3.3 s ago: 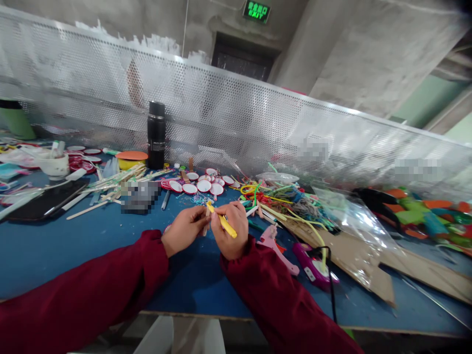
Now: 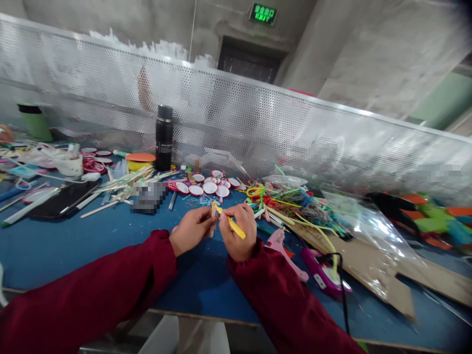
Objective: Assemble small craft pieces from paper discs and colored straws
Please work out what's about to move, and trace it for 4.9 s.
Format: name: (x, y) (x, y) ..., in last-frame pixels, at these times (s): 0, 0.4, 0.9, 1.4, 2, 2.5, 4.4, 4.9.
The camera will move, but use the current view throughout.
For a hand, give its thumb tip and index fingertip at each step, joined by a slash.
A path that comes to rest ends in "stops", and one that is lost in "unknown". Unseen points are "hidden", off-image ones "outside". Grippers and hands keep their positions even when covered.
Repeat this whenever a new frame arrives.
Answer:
wooden craft stick: (213, 216) (213, 216) (213, 214) (213, 209) (210, 202) (209, 202) (218, 200) (218, 200)
white charging cable with plug: hidden (77, 126) (77, 126) (77, 126) (77, 126) (77, 126) hidden (65, 120)
left hand: (221, 217)/(212, 226) (221, 217)/(213, 225) (221, 215)/(213, 224) (218, 210)/(213, 216) (216, 204)/(212, 209) (215, 204)/(213, 208) unknown
right hand: (225, 214)/(223, 217) (225, 214)/(223, 217) (226, 211)/(226, 213) (223, 208)/(222, 205) (218, 214)/(220, 208) (216, 215)/(220, 207) (222, 211)/(228, 205) (222, 211)/(228, 205)

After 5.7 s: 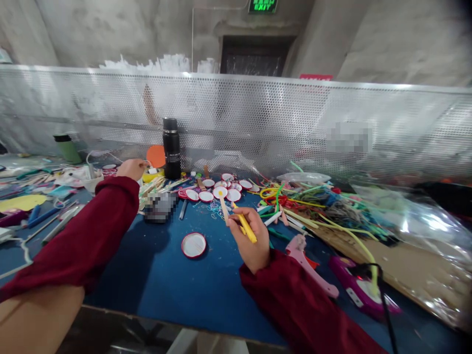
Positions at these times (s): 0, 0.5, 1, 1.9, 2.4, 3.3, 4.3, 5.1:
yellow marker pen: (246, 225) (245, 224) (244, 224) (244, 226) (240, 227) (241, 238) stops
wooden craft stick: (224, 207) (225, 209) (224, 209) (224, 210) (219, 209) (222, 226) stops
left hand: (146, 167)/(148, 166) (160, 186)/(159, 182) (164, 192)/(165, 185) (221, 218)/(223, 212) (224, 218)/(227, 217) (230, 230)/(228, 236) (231, 230)/(229, 234) (228, 229)/(225, 236)
right hand: (229, 220)/(234, 212) (230, 218)/(235, 212) (229, 219)/(234, 212) (229, 219)/(234, 211) (224, 222)/(229, 215) (230, 228)/(231, 228) stops

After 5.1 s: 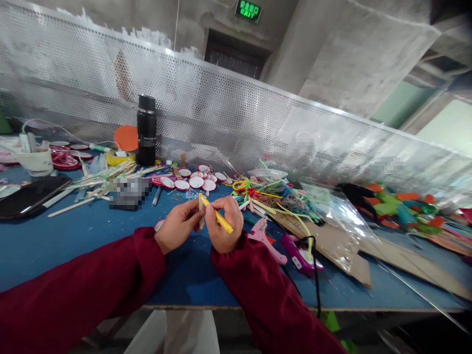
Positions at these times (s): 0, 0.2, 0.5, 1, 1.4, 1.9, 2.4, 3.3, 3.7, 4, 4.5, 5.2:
yellow marker pen: (219, 216) (218, 216) (218, 215) (221, 212) (220, 212) (228, 207) (230, 207) (227, 204) (228, 201) (228, 203) (215, 213) (215, 215)
right hand: (211, 206)/(212, 210) (211, 206)/(212, 209) (211, 205)/(211, 209) (213, 203)/(213, 207) (212, 201)/(213, 205) (220, 198)/(220, 197) (222, 197)/(223, 196) (219, 195)/(221, 193) (220, 193)/(222, 191) (221, 194)/(223, 193) (209, 204)/(211, 207) (207, 205)/(208, 209)

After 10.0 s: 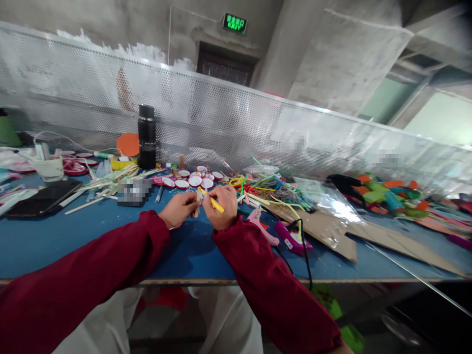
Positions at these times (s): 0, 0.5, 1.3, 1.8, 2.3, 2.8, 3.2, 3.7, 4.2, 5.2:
wooden craft stick: (198, 200) (199, 200) (199, 200) (200, 199) (201, 199) (200, 199) (200, 198) (189, 189) (193, 186) (190, 177)
left hand: (202, 203)/(198, 209) (203, 204)/(198, 210) (202, 204)/(198, 209) (203, 204)/(198, 211) (203, 206)/(199, 212) (202, 205)/(199, 210) (204, 204)/(198, 210) (195, 194)/(194, 193) (195, 195)/(192, 202) (192, 179)/(193, 181)
right hand: (208, 194)/(210, 200) (208, 194)/(210, 200) (209, 194)/(210, 200) (209, 194)/(210, 200) (208, 194)/(210, 200) (207, 195)/(208, 200) (209, 193)/(210, 197) (205, 190)/(204, 190) (210, 190)/(207, 184) (208, 190)/(207, 183)

